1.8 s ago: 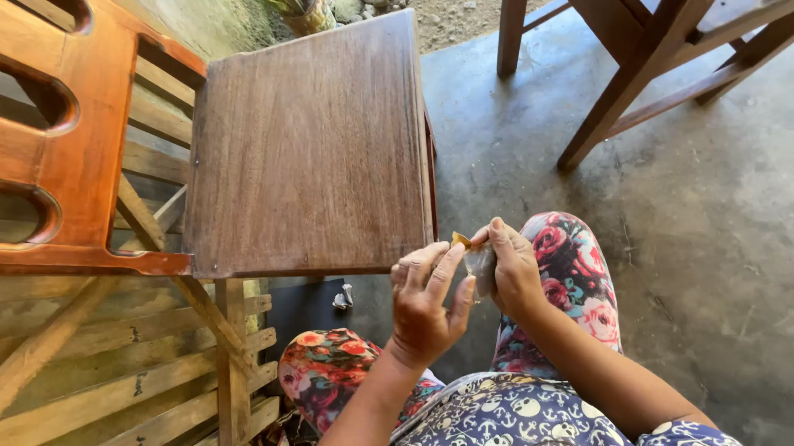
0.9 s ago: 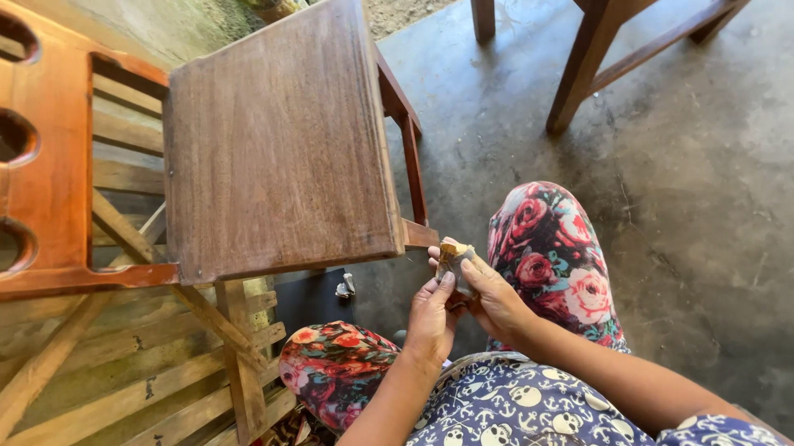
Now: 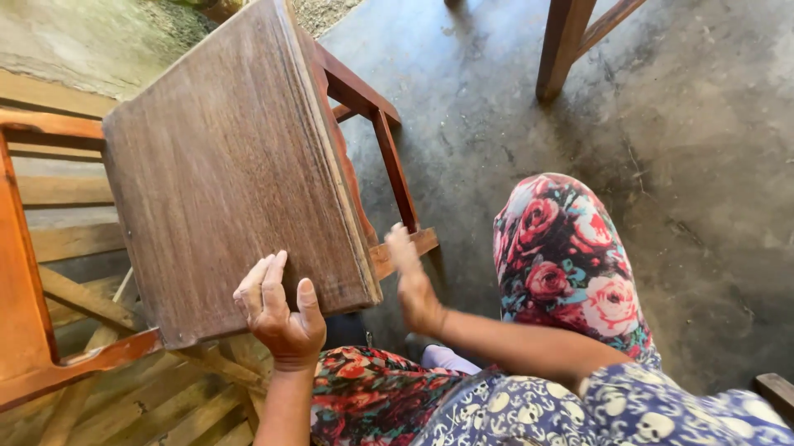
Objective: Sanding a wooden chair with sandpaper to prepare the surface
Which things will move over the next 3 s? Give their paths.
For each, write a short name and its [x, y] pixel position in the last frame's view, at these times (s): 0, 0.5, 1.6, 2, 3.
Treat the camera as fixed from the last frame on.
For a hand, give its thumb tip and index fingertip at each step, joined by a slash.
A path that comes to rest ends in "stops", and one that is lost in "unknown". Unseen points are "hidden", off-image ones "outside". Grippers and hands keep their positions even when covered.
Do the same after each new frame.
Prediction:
folded piece of sandpaper: [390, 240] [371, 233] [348, 164] hidden hidden
left hand: [308, 279]/[283, 254] [303, 269]/[282, 244] [304, 272]/[285, 246] [360, 302]/[332, 248] [319, 359]/[305, 295]
right hand: [403, 271]/[387, 238] [387, 309]/[364, 250] [367, 224]/[338, 176] [351, 200]/[339, 154] [323, 129]/[321, 85]

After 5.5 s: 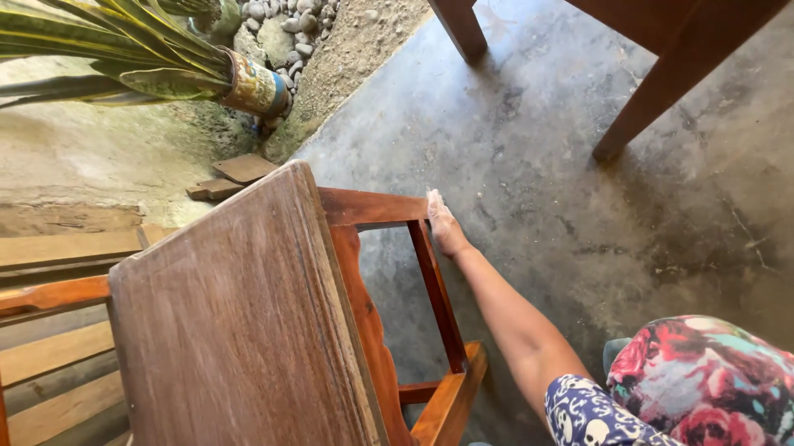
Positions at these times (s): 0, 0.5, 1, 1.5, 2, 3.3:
right hand: [432, 206]/[428, 191] [434, 205]/[432, 191] [421, 238]/[384, 187] [436, 204]/[383, 152] [429, 189]/[400, 150] [431, 196]/[419, 177]

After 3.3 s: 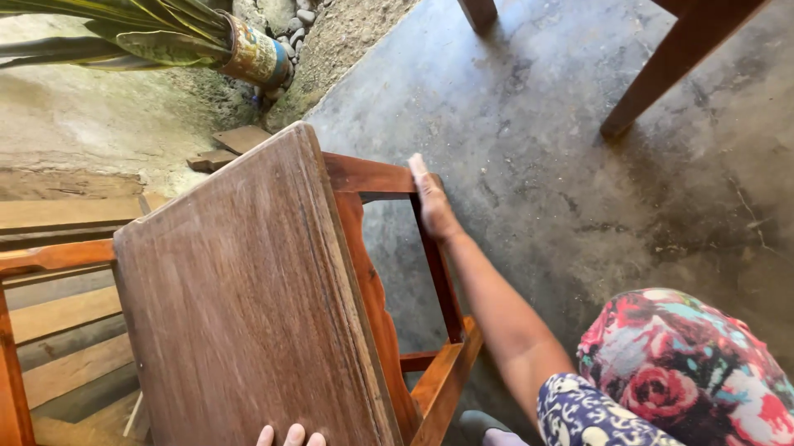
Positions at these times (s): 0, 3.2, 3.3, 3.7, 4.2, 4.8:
folded piece of sandpaper: hidden hidden [413, 161] [430, 228] hidden hidden
right hand: [420, 171]/[409, 154] [433, 186]/[420, 163] [426, 192]/[413, 160] [438, 248]/[432, 216] [423, 222]/[428, 189] [426, 220]/[429, 190]

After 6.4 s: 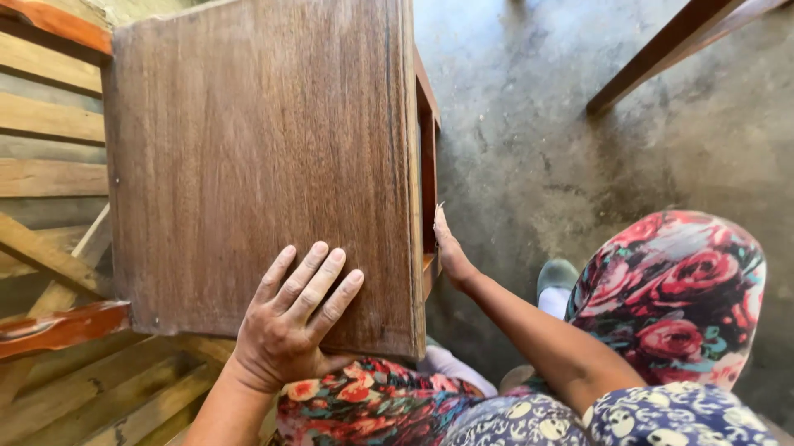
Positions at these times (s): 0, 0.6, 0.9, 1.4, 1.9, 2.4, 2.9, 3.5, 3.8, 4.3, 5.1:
folded piece of sandpaper: [439, 211] [446, 222] [438, 255] [438, 257] [439, 260] [434, 255] [436, 282] [426, 157] [423, 123] [418, 74] [419, 57]
left hand: [368, 349]/[358, 273] [376, 350]/[363, 277] [382, 346]/[362, 273] [382, 341]/[362, 266] [386, 344]/[368, 267] [389, 344]/[373, 272] [393, 355]/[375, 282] [393, 352]/[370, 273] [384, 333]/[359, 264] [388, 338]/[364, 269] [394, 316]/[370, 245]
right hand: [438, 223]/[434, 203] [444, 230]/[443, 215] [435, 280]/[433, 252] [437, 348]/[420, 268] [444, 345]/[419, 270] [443, 264]/[428, 247] [441, 339]/[426, 282] [434, 232]/[423, 171] [420, 209]/[415, 147] [442, 98]/[396, 82] [458, 8]/[378, 33]

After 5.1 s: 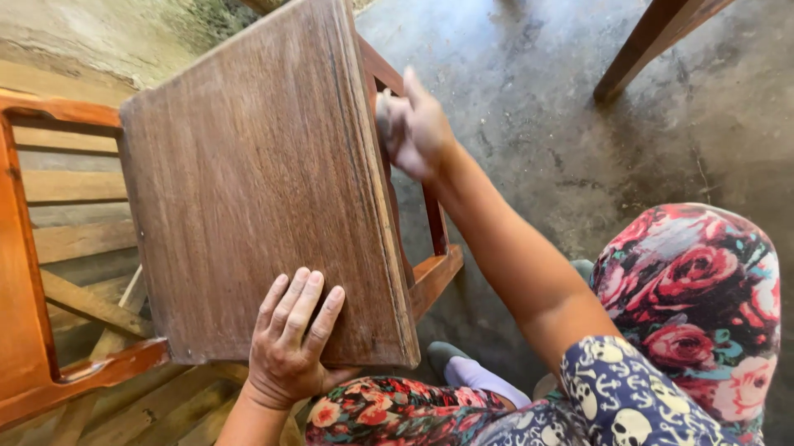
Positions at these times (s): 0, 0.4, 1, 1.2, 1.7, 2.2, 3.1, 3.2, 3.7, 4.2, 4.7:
folded piece of sandpaper: [383, 118] [377, 105] [395, 178] [388, 163] [391, 201] [400, 225] [385, 223] [383, 217] [405, 277] hidden hidden
left hand: [372, 357]/[342, 292] [379, 338]/[344, 276] [377, 337]/[342, 275] [375, 336]/[339, 275] [371, 340]/[336, 278] [369, 338]/[335, 274] [366, 338]/[325, 275] [365, 338]/[325, 276] [368, 336]/[330, 275] [370, 338]/[332, 274] [371, 336]/[336, 272]
right hand: [411, 74]/[346, 101] [391, 51]/[338, 81] [424, 148]/[365, 157] [417, 133]/[355, 151] [415, 163]/[359, 177] [420, 196]/[368, 205] [427, 305]/[380, 236] [423, 294]/[377, 228] [431, 372]/[401, 297] [436, 317]/[377, 249] [387, 82]/[352, 44]

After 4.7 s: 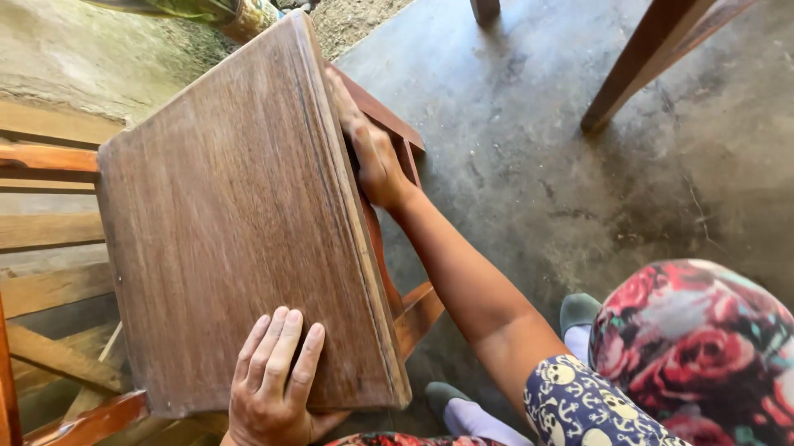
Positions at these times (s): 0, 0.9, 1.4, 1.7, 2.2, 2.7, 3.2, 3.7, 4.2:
folded piece of sandpaper: hidden [346, 141] hidden hidden hidden hidden hidden [356, 154] [357, 161]
left hand: [361, 395]/[318, 330] [356, 388]/[312, 322] [317, 367]/[315, 339] [325, 369]/[314, 335] [354, 402]/[314, 328] [367, 393]/[322, 320] [366, 394]/[326, 322] [367, 384]/[323, 313] [364, 376]/[321, 310]
right hand: [358, 129]/[322, 91] [346, 176]/[338, 154] [326, 129]/[302, 75] [337, 170]/[310, 117] [326, 110]/[304, 62] [332, 94]/[317, 49] [335, 120]/[312, 64] [363, 205]/[331, 157] [361, 218]/[338, 180]

